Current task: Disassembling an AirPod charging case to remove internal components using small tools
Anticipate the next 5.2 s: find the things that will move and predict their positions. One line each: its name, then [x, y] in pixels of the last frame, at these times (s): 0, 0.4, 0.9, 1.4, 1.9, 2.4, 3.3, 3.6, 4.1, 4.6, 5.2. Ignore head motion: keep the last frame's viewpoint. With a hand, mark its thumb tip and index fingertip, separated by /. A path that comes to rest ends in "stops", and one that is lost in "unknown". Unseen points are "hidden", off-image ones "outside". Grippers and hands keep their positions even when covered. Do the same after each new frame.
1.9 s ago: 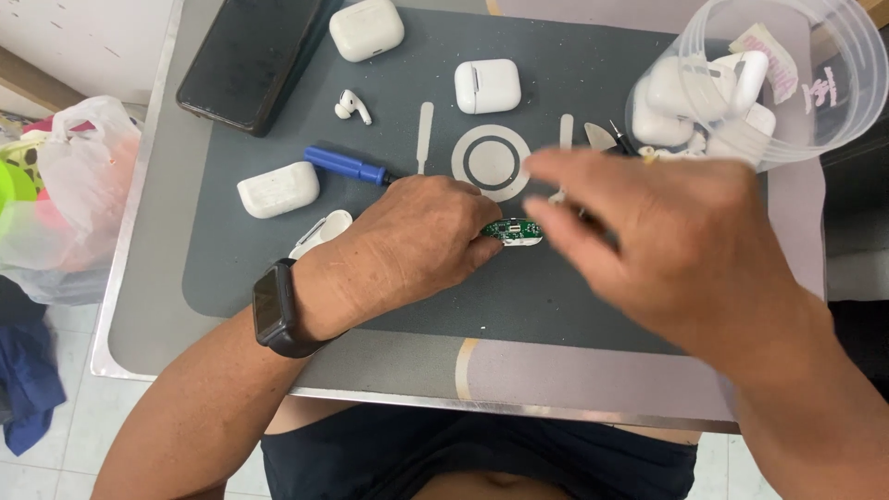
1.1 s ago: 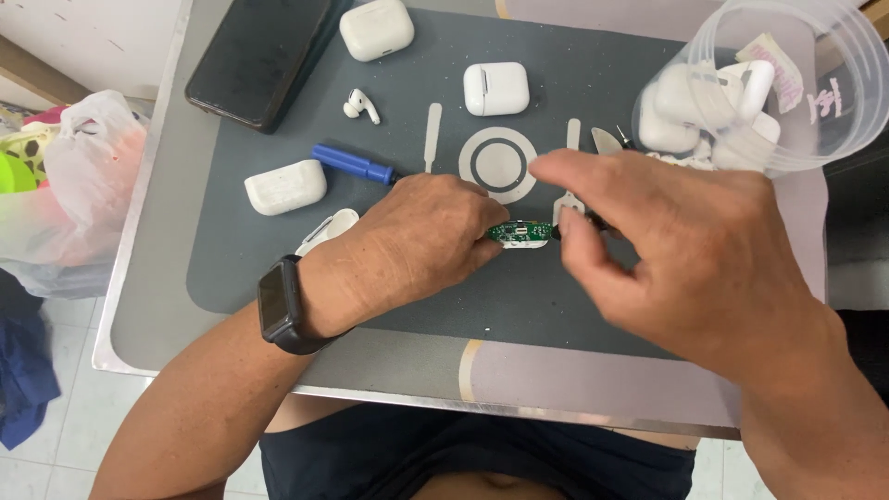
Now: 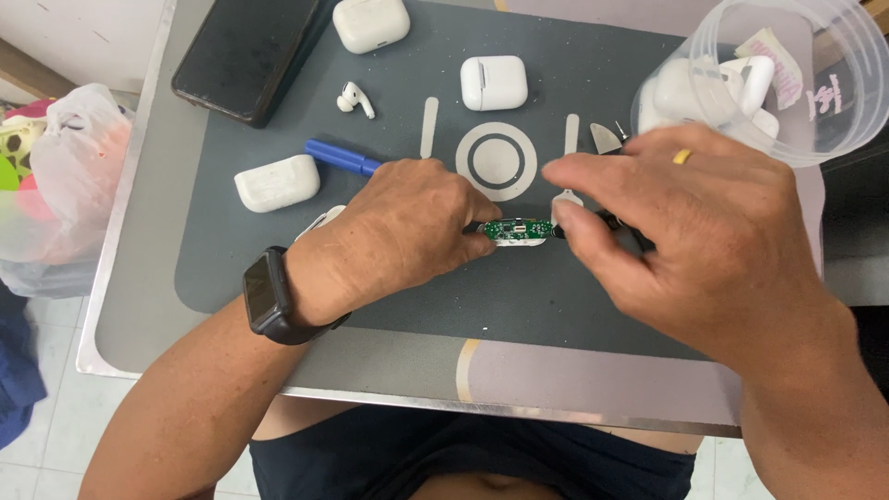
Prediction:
black precision screwdriver: [607, 219] [605, 213] [592, 217] [597, 211] [597, 216] [581, 229] [612, 215] [606, 214] [589, 222] [582, 231] [596, 221]
left hand: [485, 243]/[488, 231] [484, 245]/[486, 232] [485, 244]/[490, 226] [485, 243]/[488, 228] [485, 246]/[478, 233] [486, 245]/[479, 233] [487, 240]/[467, 241] [487, 242]/[467, 243] [501, 249]/[475, 234] stops
right hand: [579, 180]/[561, 179] [583, 191]/[556, 161] [573, 199]/[540, 175] [585, 200]/[546, 168] [571, 198]/[550, 180] [584, 219]/[536, 191] [577, 188]/[571, 176] [575, 196]/[565, 175] [580, 198]/[545, 179] [586, 222]/[534, 194] [583, 205]/[550, 173]

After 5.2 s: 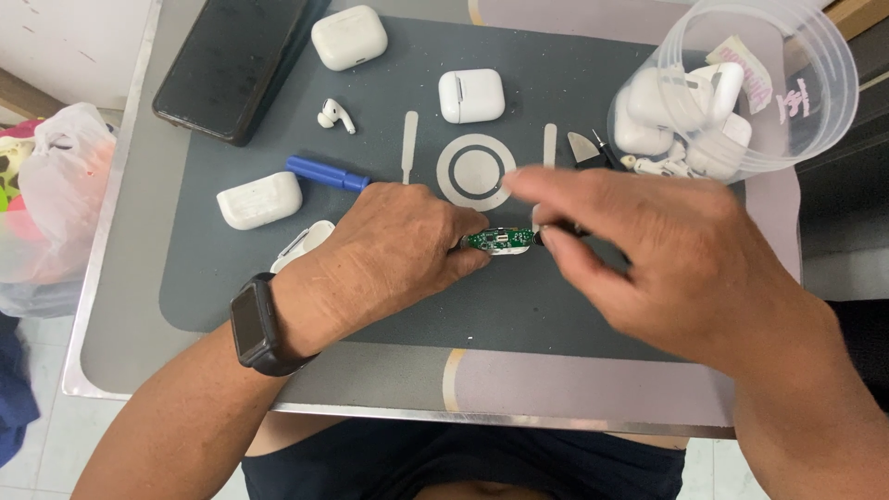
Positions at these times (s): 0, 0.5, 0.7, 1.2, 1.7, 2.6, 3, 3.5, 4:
black precision screwdriver: [567, 231] [563, 234] [570, 230] [558, 232] hidden hidden hidden hidden [593, 209]
left hand: [480, 255]/[459, 247] [480, 252]/[455, 248] [480, 254]/[465, 244] [481, 257]/[471, 243] [482, 255]/[460, 252] [486, 255]/[481, 239] [485, 255]/[469, 247] [492, 256]/[468, 248] [493, 253]/[460, 247]
right hand: [555, 215]/[520, 186] [553, 214]/[521, 194] [553, 202]/[535, 199] [559, 226]/[507, 190] [532, 216]/[522, 189] [568, 238]/[508, 185] [570, 221]/[520, 192] [585, 203]/[544, 168] [554, 207]/[548, 163]

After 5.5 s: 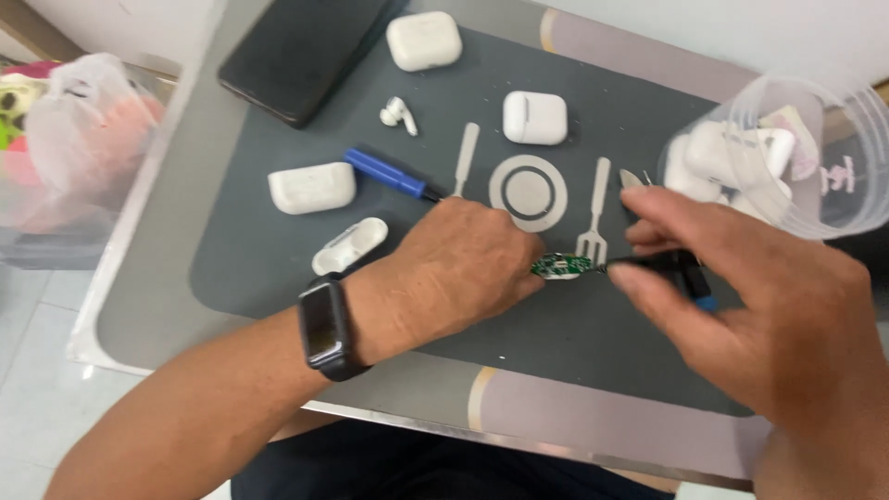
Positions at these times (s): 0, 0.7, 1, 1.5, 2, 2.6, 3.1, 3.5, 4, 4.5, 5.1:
earbud case insert with green circuit board: [558, 267] [555, 266] [557, 267] [556, 266] [564, 260] [558, 264] [558, 264] [550, 264] [548, 264] [537, 264] [541, 265]
black precision screwdriver: [656, 261] [665, 262] [667, 262] [663, 266] [706, 238] [761, 209] [692, 268] [638, 263] [635, 262] [627, 258] [617, 252]
left hand: [535, 279]/[501, 276] [537, 279]/[500, 272] [539, 280]/[504, 270] [533, 280]/[501, 268] [578, 272]/[582, 219] [564, 212]/[530, 232] [506, 273]/[533, 237] [531, 280]/[527, 255] [530, 277]/[512, 261] stops
right hand: [627, 266]/[633, 200] [639, 247]/[637, 200] [639, 260]/[644, 194] [664, 252]/[637, 210] [686, 231]/[695, 171] [729, 182]/[774, 120] [640, 237]/[671, 197] [605, 238]/[620, 209] [600, 236]/[609, 211] [625, 242]/[571, 241] [588, 229]/[580, 235]

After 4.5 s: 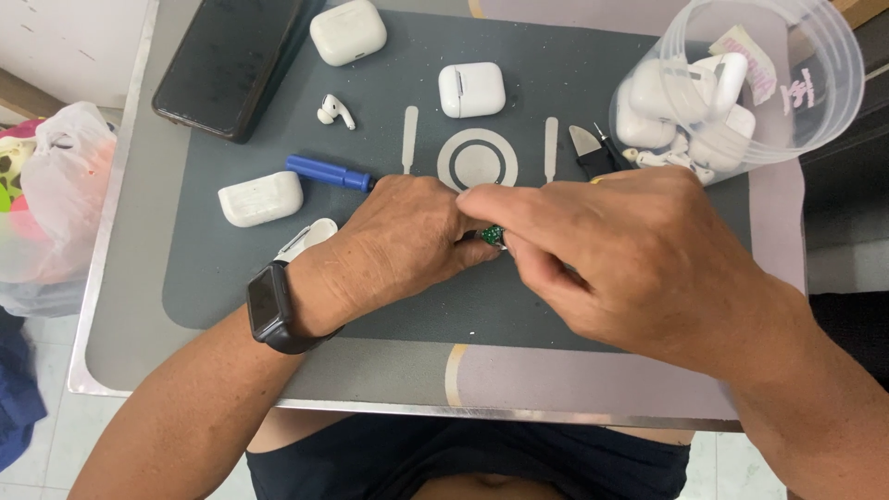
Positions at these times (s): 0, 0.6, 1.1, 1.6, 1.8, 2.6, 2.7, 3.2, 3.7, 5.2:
black precision screwdriver: [550, 216] [536, 212] hidden hidden hidden hidden hidden [526, 212] [515, 219] [537, 208]
left hand: [489, 248]/[464, 237] [488, 244]/[467, 241] [494, 233]/[464, 238] [474, 236]/[464, 227] [460, 237]/[446, 234] [511, 237]/[469, 239] [496, 235]/[467, 236] [494, 246]/[477, 227] [494, 248]/[502, 228] [498, 249]/[489, 230]
right hand: [542, 201]/[482, 209] [506, 193]/[496, 201] [539, 213]/[469, 189] [530, 180]/[519, 206] [525, 222]/[457, 224] [492, 203]/[478, 181] [509, 217]/[424, 196] [501, 206]/[476, 178] [512, 217]/[449, 176] [498, 213]/[479, 177]

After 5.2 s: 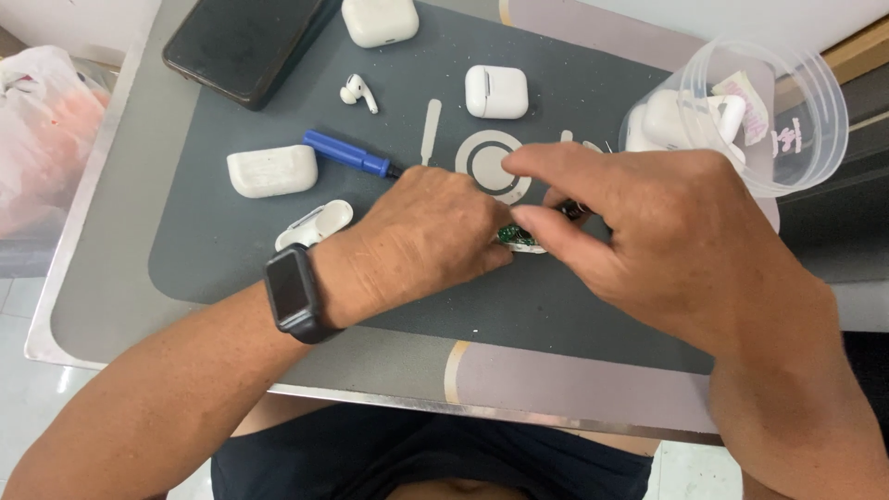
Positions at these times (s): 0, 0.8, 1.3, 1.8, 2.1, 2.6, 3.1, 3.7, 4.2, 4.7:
black precision screwdriver: [569, 211] [541, 236] [565, 212] [546, 229] [554, 222] [574, 202] [558, 217] [562, 205] [562, 215] [550, 239]
left hand: [504, 251]/[494, 232] [499, 243]/[473, 239] [496, 244]/[488, 235] [499, 242]/[470, 237] [495, 243]/[521, 220] [504, 248]/[513, 215] [496, 244]/[484, 237] [506, 252]/[474, 236] [501, 247]/[505, 221] [500, 246]/[484, 223]
right hand: [528, 212]/[518, 174] [546, 237]/[487, 199] [527, 211]/[520, 173] [552, 231]/[484, 199] [554, 224]/[489, 174] [548, 192]/[518, 161] [556, 219]/[500, 174] [528, 205]/[509, 160] [548, 215]/[501, 174] [539, 238]/[485, 204]

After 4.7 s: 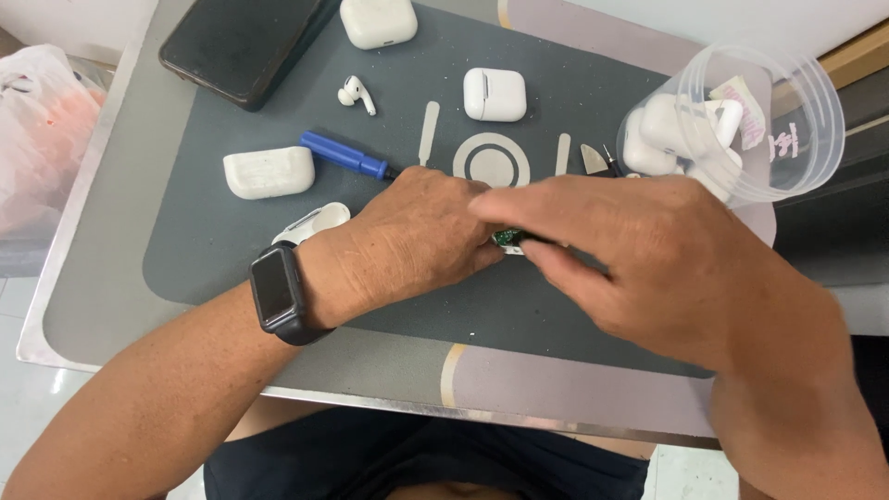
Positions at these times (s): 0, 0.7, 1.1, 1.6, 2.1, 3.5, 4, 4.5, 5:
black precision screwdriver: [545, 242] [542, 239] [545, 234] [567, 212] [539, 240] [561, 215] [544, 227] [565, 209] [552, 227]
left hand: [497, 247]/[481, 224] [498, 244]/[480, 233] [496, 253]/[493, 225] [496, 249]/[491, 230] [498, 243]/[488, 227] [498, 246]/[483, 235] [495, 249]/[482, 229] [518, 265]/[562, 186] [500, 244]/[483, 232]
right hand: [534, 240]/[481, 206] [538, 244]/[479, 200] [533, 237]/[494, 194] [525, 214]/[520, 174] [548, 248]/[487, 207] [527, 222]/[497, 175] [549, 232]/[494, 195] [538, 222]/[502, 169] [561, 231]/[500, 193]

